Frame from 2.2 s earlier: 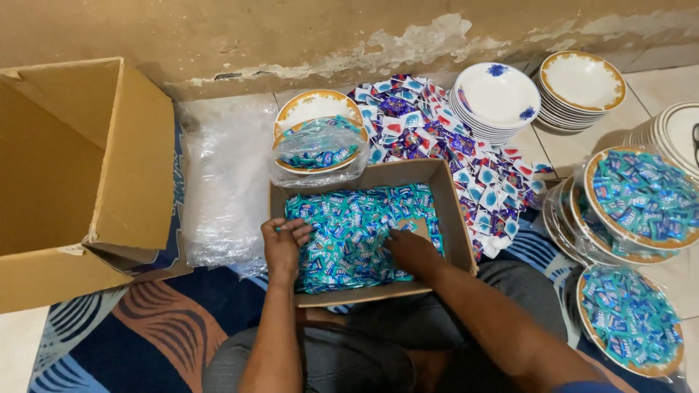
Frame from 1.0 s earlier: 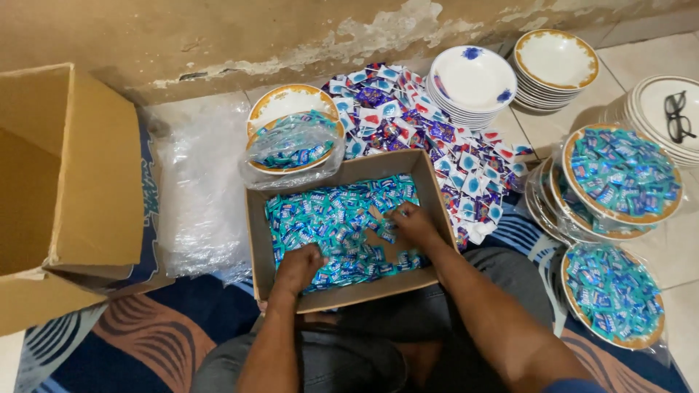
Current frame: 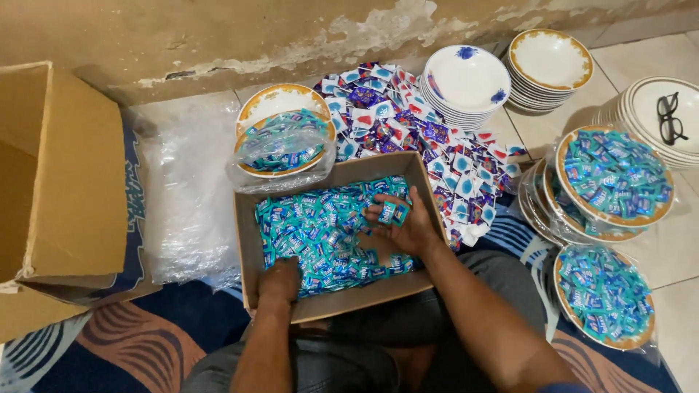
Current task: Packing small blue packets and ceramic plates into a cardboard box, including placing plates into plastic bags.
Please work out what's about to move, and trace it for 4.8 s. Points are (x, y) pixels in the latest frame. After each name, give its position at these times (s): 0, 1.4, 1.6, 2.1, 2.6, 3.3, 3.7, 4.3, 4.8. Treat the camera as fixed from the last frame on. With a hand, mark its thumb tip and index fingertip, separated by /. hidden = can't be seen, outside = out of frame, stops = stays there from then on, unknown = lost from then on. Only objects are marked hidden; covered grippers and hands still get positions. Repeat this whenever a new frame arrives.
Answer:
bagged gold-rimmed plate of blue packets: (282, 144) (282, 144) (282, 144) (280, 141) (278, 138) (315, 225) (337, 271) (334, 282) (334, 281)
handful of blue packets: (392, 213) (298, 150) (290, 146) hidden hidden hidden hidden hidden hidden
handful of blue packets: (285, 265) (262, 156) (261, 144) hidden hidden hidden hidden hidden hidden
left hand: (296, 274)/(296, 263) (226, 128)/(248, 125) (227, 137)/(244, 141) (243, 158)/(237, 158) (197, 117)/(195, 115) (227, 187)/(226, 190) (287, 298)/(281, 303) (295, 379)/outside outside
right hand: (414, 185)/(375, 197) (321, 111)/(308, 140) (323, 125)/(303, 142) (314, 142)/(319, 135) (324, 86)/(319, 77) (365, 156)/(361, 151) (400, 249)/(400, 256) (433, 341)/(426, 323) (457, 358)/(459, 360)

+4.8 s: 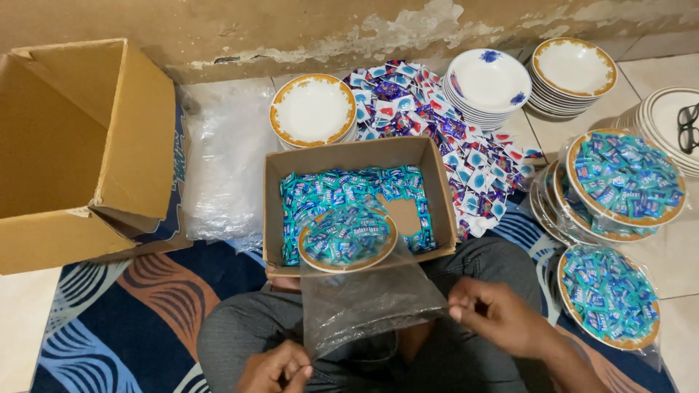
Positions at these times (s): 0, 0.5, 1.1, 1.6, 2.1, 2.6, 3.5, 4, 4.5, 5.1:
bagged gold-rimmed plate of blue packets: (347, 237) (346, 234) (342, 205) (326, 194) (323, 196) (340, 214) (360, 171) (342, 231) (349, 219) (338, 220)
left hand: (312, 367)/(306, 370) (302, 240)/(299, 243) (291, 205)/(311, 209) (274, 206)/(298, 202) (268, 206)/(292, 201) (281, 206)/(305, 204) (313, 225)/(313, 224) (286, 214)/(297, 211) (274, 212)/(308, 203) (272, 214)/(298, 206)
right hand: (451, 309)/(453, 313) (391, 226)/(390, 230) (389, 174)/(390, 176) (424, 134)/(426, 162) (427, 216)/(427, 217) (389, 152)/(375, 173) (411, 146)/(396, 153) (384, 200)/(378, 206) (397, 194)/(376, 202) (384, 201)/(365, 206)

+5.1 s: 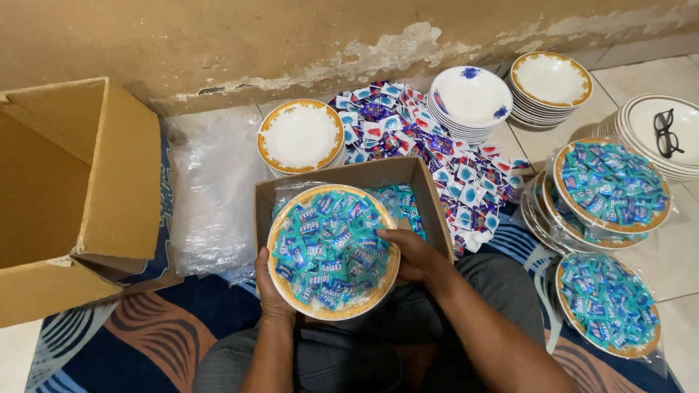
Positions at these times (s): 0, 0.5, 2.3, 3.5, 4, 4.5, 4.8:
bagged gold-rimmed plate of blue packets: (333, 252) (336, 257) (621, 298) (610, 291) stops
left hand: (264, 248)/(291, 237) (264, 246)/(296, 238) (297, 254)/(291, 245) (237, 226)/(228, 222) (230, 261)/(237, 249) (226, 250)/(225, 241) (188, 225)/(173, 227)
right hand: (378, 229)/(359, 234) (381, 240)/(363, 245) (659, 344)/(652, 343) (373, 262)/(369, 253) (372, 263)/(375, 263) (373, 259)/(371, 253) (375, 258)/(375, 257)

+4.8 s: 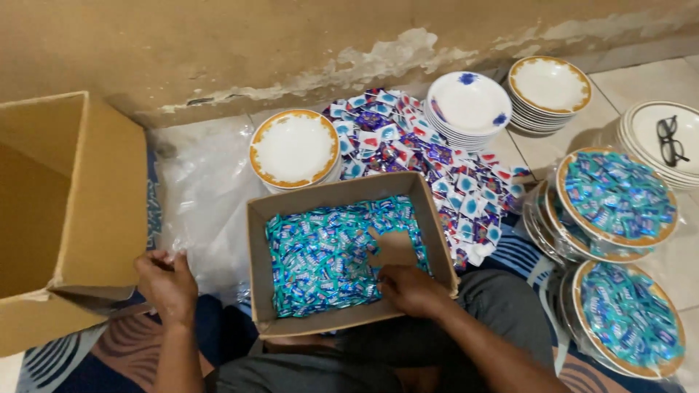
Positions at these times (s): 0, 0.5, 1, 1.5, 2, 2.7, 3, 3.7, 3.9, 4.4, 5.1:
white gold-rimmed plate: (294, 148) (294, 148) (294, 148) (294, 148) (293, 149) (325, 140) (372, 222) (380, 329) (381, 331) (385, 316) (379, 310)
clear plastic bag: (208, 213) (297, 262) (323, 279) (331, 260) (325, 238) (343, 240) (352, 293) (355, 250) (355, 249) (360, 244) (358, 241)
left hand: (178, 253)/(161, 256) (337, 299)/(338, 292) (356, 326)/(357, 305) (301, 285)/(301, 291) (317, 294)/(321, 296) (317, 282)/(313, 288) (315, 287)/(311, 292) (316, 299)/(316, 294) (318, 298)/(319, 292) (312, 299)/(318, 296) (317, 295)/(317, 286)
right hand: (378, 285)/(378, 283) (389, 290)/(391, 221) (392, 300)/(384, 295) (378, 204)/(379, 210) (309, 152)/(339, 149) (355, 145)/(366, 135) (429, 220)/(404, 209) (441, 331)/(418, 312) (440, 325)/(423, 312) (445, 316)/(426, 308) (429, 321)/(418, 298)

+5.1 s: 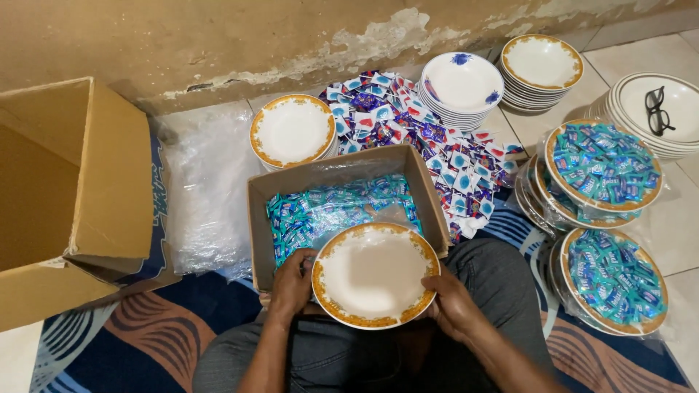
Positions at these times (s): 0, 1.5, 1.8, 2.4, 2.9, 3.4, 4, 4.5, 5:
white gold-rimmed plate: (376, 275) (344, 273) (344, 275) (340, 276) (341, 269) (350, 263) (360, 257) (353, 235) (341, 246)
clear plastic bag: (352, 205) (342, 207) (339, 205) (341, 206) (339, 198) (331, 203) (337, 200) (336, 215) (329, 223)
left hand: (317, 262)/(317, 254) (290, 269)/(282, 267) (290, 266)/(287, 264) (284, 268)/(281, 266) (275, 266)/(284, 255) (295, 263)/(293, 262) (301, 268)/(299, 284) (329, 281)/(301, 252) (319, 275)/(322, 278)
right hand: (421, 280)/(412, 262) (396, 237)/(395, 230) (393, 234)/(393, 233) (402, 264)/(404, 270) (383, 274)/(375, 267) (397, 265)/(389, 252) (405, 262)/(405, 242) (385, 248)/(396, 234) (385, 235)/(395, 245)

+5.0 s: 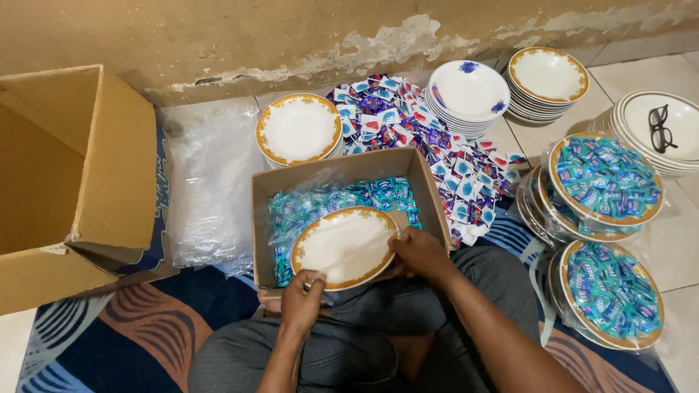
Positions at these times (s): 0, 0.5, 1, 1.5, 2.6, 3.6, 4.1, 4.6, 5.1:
white gold-rimmed plate: (345, 248) (347, 253) (336, 222) (342, 261) (347, 250) stops
clear plastic bag: (333, 224) (333, 229) (335, 205) (346, 284) (351, 263) (351, 259) (346, 259) (350, 254) (343, 256)
left hand: (321, 276)/(323, 279) (295, 275)/(300, 276) (245, 210)/(259, 206) (286, 297)/(295, 298) (336, 275)/(317, 267) (325, 264)/(317, 256) (320, 244)/(317, 250) (312, 248)/(314, 248) (323, 253)/(321, 251)
right hand: (389, 239)/(399, 250) (398, 224)/(400, 235) (405, 164)/(405, 164) (404, 260)/(406, 271) (386, 222)/(378, 227) (377, 231)/(376, 236) (356, 232)/(356, 230) (342, 309)/(346, 297) (344, 234)/(339, 235)

